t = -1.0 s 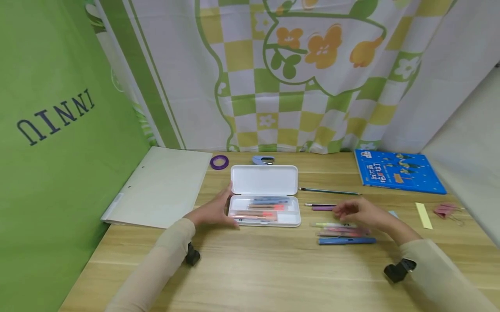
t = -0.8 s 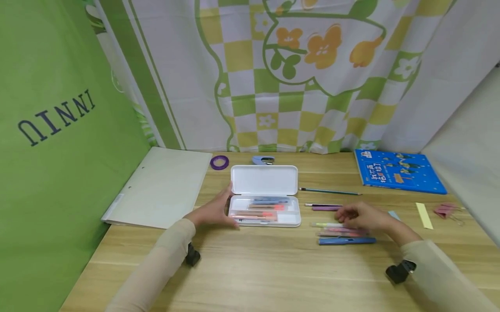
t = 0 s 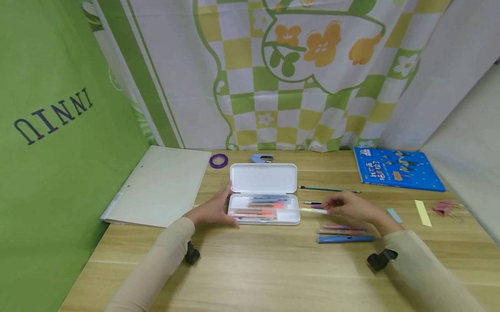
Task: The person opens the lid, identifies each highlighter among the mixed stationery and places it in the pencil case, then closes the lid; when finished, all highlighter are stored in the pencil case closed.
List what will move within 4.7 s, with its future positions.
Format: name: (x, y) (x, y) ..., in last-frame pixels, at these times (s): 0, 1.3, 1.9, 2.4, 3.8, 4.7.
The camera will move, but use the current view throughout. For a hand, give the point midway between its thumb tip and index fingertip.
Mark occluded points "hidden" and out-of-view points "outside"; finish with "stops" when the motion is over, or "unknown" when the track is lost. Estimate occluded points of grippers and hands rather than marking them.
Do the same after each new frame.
yellow highlighter: (317, 211) (266, 206) stops
pink highlighter: (343, 227) (343, 227) (343, 227) (342, 228) (270, 199) (266, 201)
right hand: (326, 209) (277, 200) (321, 204) (345, 222) (277, 196) (273, 195)

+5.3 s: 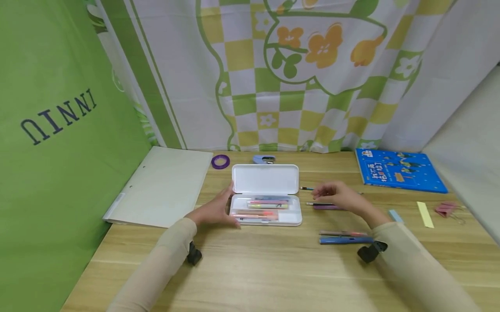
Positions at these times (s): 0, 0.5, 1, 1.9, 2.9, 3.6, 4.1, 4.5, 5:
white pencil case: (266, 197) (266, 197) (266, 197) (266, 197) (266, 197) (266, 197) (265, 197) (264, 207) (265, 208)
coral orange highlighter: (342, 233) (342, 233) (341, 233) (268, 209) (258, 212) (257, 213) (257, 213) (257, 213) hidden
right hand: (316, 197) (339, 222) (343, 229) (277, 207) (266, 207) (306, 170) (300, 172) (300, 190) (297, 203)

